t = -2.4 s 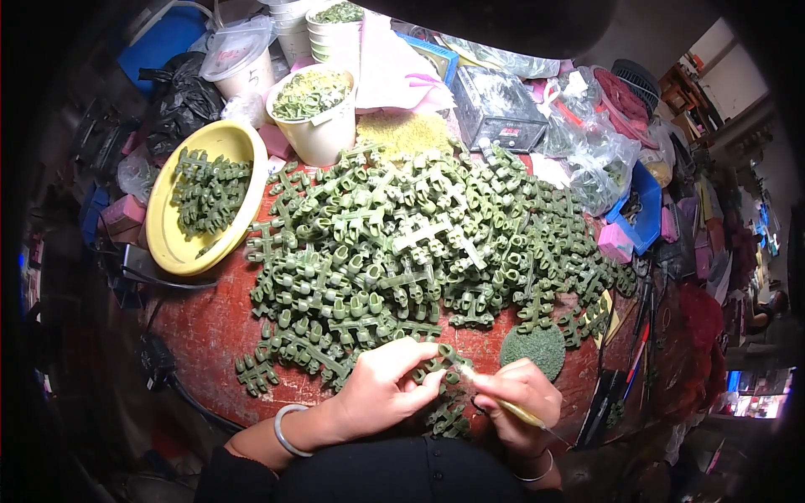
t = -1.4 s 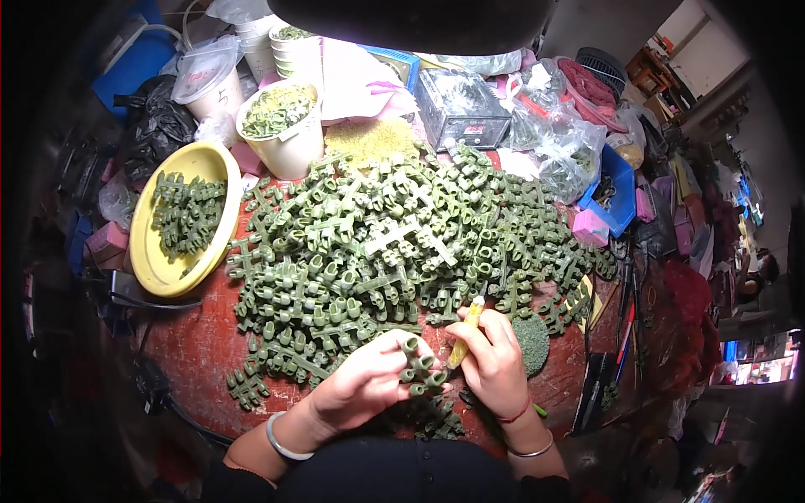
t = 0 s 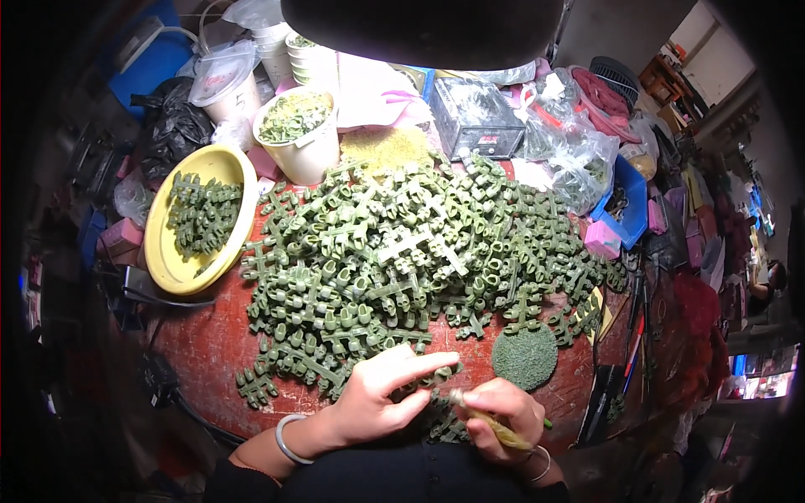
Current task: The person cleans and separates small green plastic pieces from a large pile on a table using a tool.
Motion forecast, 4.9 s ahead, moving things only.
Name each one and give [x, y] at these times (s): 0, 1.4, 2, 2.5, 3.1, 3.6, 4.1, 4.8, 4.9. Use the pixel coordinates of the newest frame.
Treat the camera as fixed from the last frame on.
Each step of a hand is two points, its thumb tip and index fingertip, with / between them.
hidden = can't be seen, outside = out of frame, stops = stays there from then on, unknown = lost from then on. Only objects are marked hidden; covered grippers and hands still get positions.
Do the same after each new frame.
yellow-handled craft knife: [498, 430] [518, 406] [525, 393] [514, 403] [512, 417] [517, 404] [507, 418] [492, 423] [508, 416]
green plastic sprue piece: [428, 377] [427, 370] [416, 372] [410, 369] [408, 374] [408, 379] [409, 375] stops
left hand: [424, 389]/[456, 356] [429, 379]/[446, 353] [427, 373]/[435, 354] [418, 362]/[425, 359] [414, 364]/[421, 367] [418, 366]/[424, 378] [417, 361]/[424, 369] [411, 360]/[424, 372] [414, 357]/[427, 360]
right hand: [462, 418]/[470, 386] [483, 409]/[483, 382] [491, 380]/[496, 361] [473, 399]/[478, 380] [464, 413]/[468, 395] [467, 404]/[474, 385] [462, 419]/[466, 398] [449, 416]/[450, 397] [460, 412]/[464, 389]

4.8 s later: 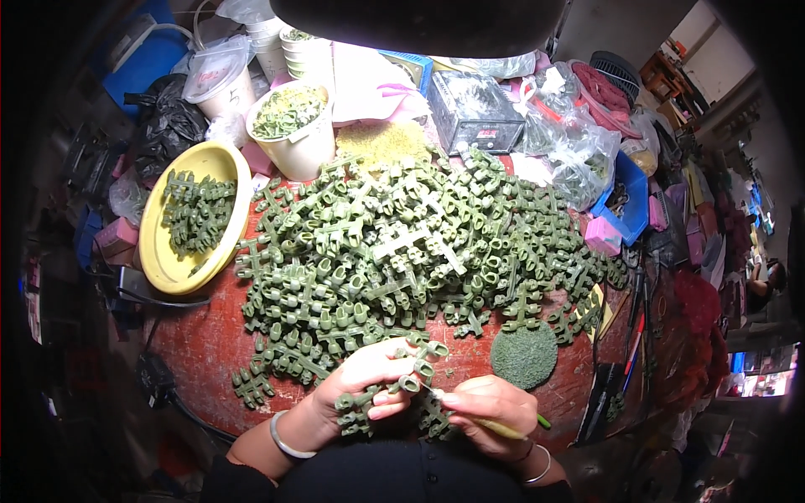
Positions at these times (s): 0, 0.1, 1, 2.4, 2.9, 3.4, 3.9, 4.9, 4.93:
yellow-handled craft knife: [491, 424] [506, 417] [489, 424] [523, 414] [516, 392] [518, 395] [509, 395] [511, 399] [508, 402]
green plastic sprue piece: [405, 373] [403, 372] [427, 383] [427, 389] [427, 405] [426, 401] [426, 403] [423, 397] [423, 396]
left hand: [408, 360]/[421, 372] [411, 357]/[424, 359] [427, 390]/[437, 378] [419, 393]/[422, 390] [422, 406]/[425, 401] [423, 400]/[420, 402] [423, 405]/[424, 406] [421, 395]/[418, 397] [421, 395]/[419, 397]
right hand: [447, 417]/[448, 398] [458, 412]/[462, 389] [445, 421]/[456, 400] [479, 417]/[479, 398] [480, 394]/[473, 387] [483, 400]/[477, 389] [471, 401]/[469, 390] stops

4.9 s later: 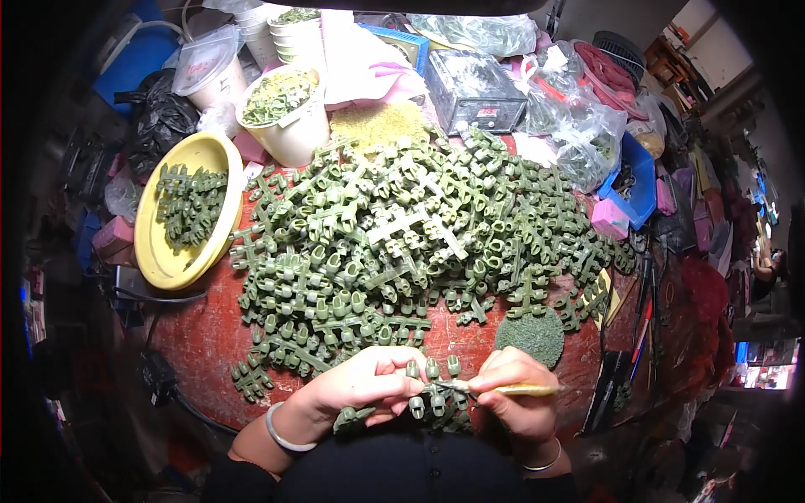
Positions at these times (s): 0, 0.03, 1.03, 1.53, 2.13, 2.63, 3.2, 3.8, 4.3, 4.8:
yellow-handled craft knife: [516, 390] [513, 393] [511, 386] [528, 389] [508, 403] [525, 396] [516, 399] [559, 366] [493, 331] [532, 387]
green plastic sprue piece: [425, 387] [425, 387] [429, 385] [427, 381] [428, 384] [433, 371] [427, 344] [416, 332] [177, 219] [185, 238]
green plastic sprue piece: [472, 307] [472, 307] [472, 307] [472, 307] [472, 307] [472, 307] [472, 307] [472, 307] [468, 308] [492, 332]
left hand: [423, 386]/[420, 388] [423, 386]/[421, 388] [417, 381]/[441, 367] [414, 375]/[438, 362] [422, 380]/[443, 364] [417, 383]/[442, 354] [412, 369]/[425, 333] [405, 356]/[411, 319] [165, 237]/[159, 216] [346, 310]/[377, 295]
right hand: [479, 393]/[476, 378] [475, 396]/[473, 380] [483, 384]/[474, 372] [485, 384]/[485, 369] [467, 400]/[466, 383] [482, 395]/[479, 377] [473, 403]/[467, 378] [539, 347]/[531, 328] [486, 326]/[491, 314] [485, 382]/[505, 378]

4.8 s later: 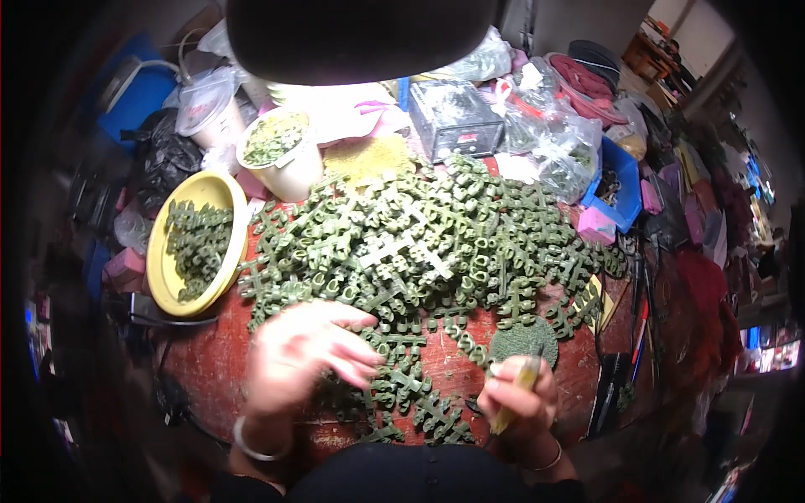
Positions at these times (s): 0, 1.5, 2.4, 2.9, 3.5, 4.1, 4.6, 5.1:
yellow-handled craft knife: [517, 392] [497, 403] [487, 418] [491, 419] [487, 420] [491, 407] [485, 421] [486, 434]
green plastic sprue piece: [469, 343] [415, 378] [406, 359] [407, 358] [408, 363] [403, 360] [399, 358] [406, 364]
left hand: [333, 331]/[361, 317] [422, 388]/[432, 352] [412, 384]/[408, 328] [413, 385]/[406, 333] [413, 392]/[402, 340] [411, 389]/[401, 340] [407, 380]/[403, 340] [403, 383]/[413, 347]
right hand: [472, 391]/[488, 386] [458, 395]/[457, 373] [452, 408]/[449, 386] [450, 413]/[452, 384] [448, 415]/[444, 391] [455, 393]/[461, 368] [447, 405]/[451, 386] [439, 420]/[447, 401]

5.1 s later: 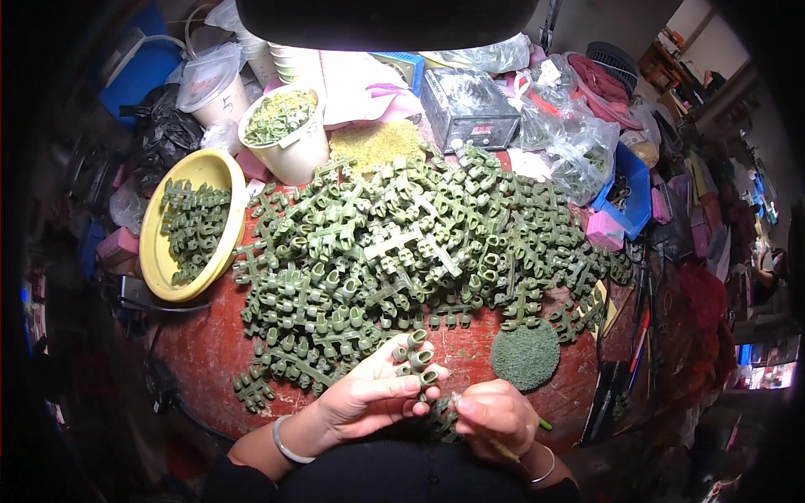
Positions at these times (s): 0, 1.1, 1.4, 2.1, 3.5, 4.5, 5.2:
yellow-handled craft knife: [493, 440] [503, 436] [493, 431] [490, 437] [529, 384] [553, 346] [491, 392]
green plastic sprue piece: [416, 362] [414, 363] [413, 360] [408, 356] [440, 388] [428, 382] [403, 401]
green plastic sprue piece: [523, 302] [523, 302] [523, 302] [523, 302] [523, 302] [523, 302] [447, 388]
left hand: [411, 381]/[422, 344] [417, 390]/[418, 342] [417, 387]/[416, 340] [415, 382]/[409, 331] [420, 400]/[443, 368] [415, 393]/[439, 379] [426, 384]/[450, 353]
right hand: [445, 422]/[458, 404] [459, 427]/[471, 400] [448, 424]/[455, 397] [445, 413]/[450, 392] [492, 381]/[493, 370] [533, 325]/[556, 302] [466, 391]/[470, 369]

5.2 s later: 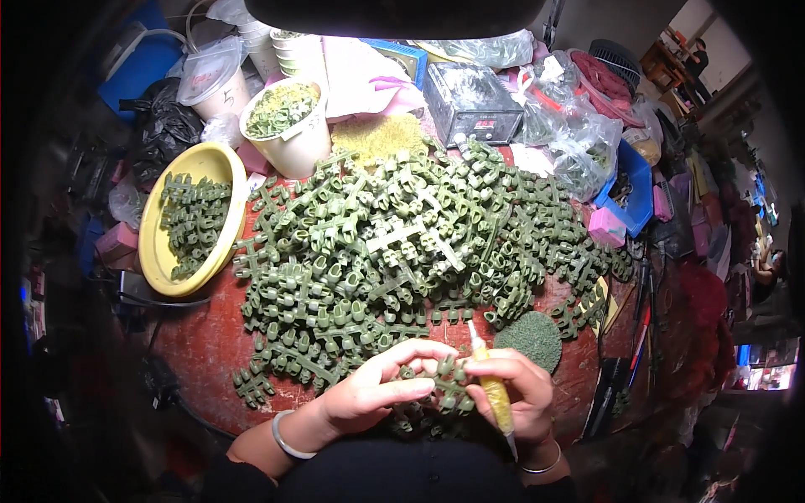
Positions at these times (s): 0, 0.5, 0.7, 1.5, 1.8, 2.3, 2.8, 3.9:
yellow-handled craft knife: [493, 387] [497, 380] [504, 369] [564, 353] [517, 371] [514, 389] [523, 383] [491, 384]
green plastic sprue piece: [405, 396] [399, 397] [398, 393] [371, 405] [386, 420] [385, 429] [392, 433] [395, 434]
green plastic sprue piece: [450, 384] [450, 382] [471, 357] [467, 358] [467, 358] [467, 358] [467, 358] hidden
green plastic sprue piece: hidden hidden hidden [545, 309] [463, 370] [432, 378] [427, 376] [445, 357]
left hand: [428, 379]/[452, 348] [432, 392]/[448, 356] [423, 380]/[440, 356] [397, 350]/[426, 388] [433, 388]/[440, 347] [434, 390]/[443, 368] [426, 387]/[439, 364] [432, 394]/[439, 350]
right hand: [468, 387]/[472, 364] [469, 382]/[476, 356] [488, 364]/[491, 343] [552, 325]/[570, 311] [488, 368]/[496, 344] [508, 408]/[498, 350] [481, 381]/[492, 358] [453, 392]/[462, 373]

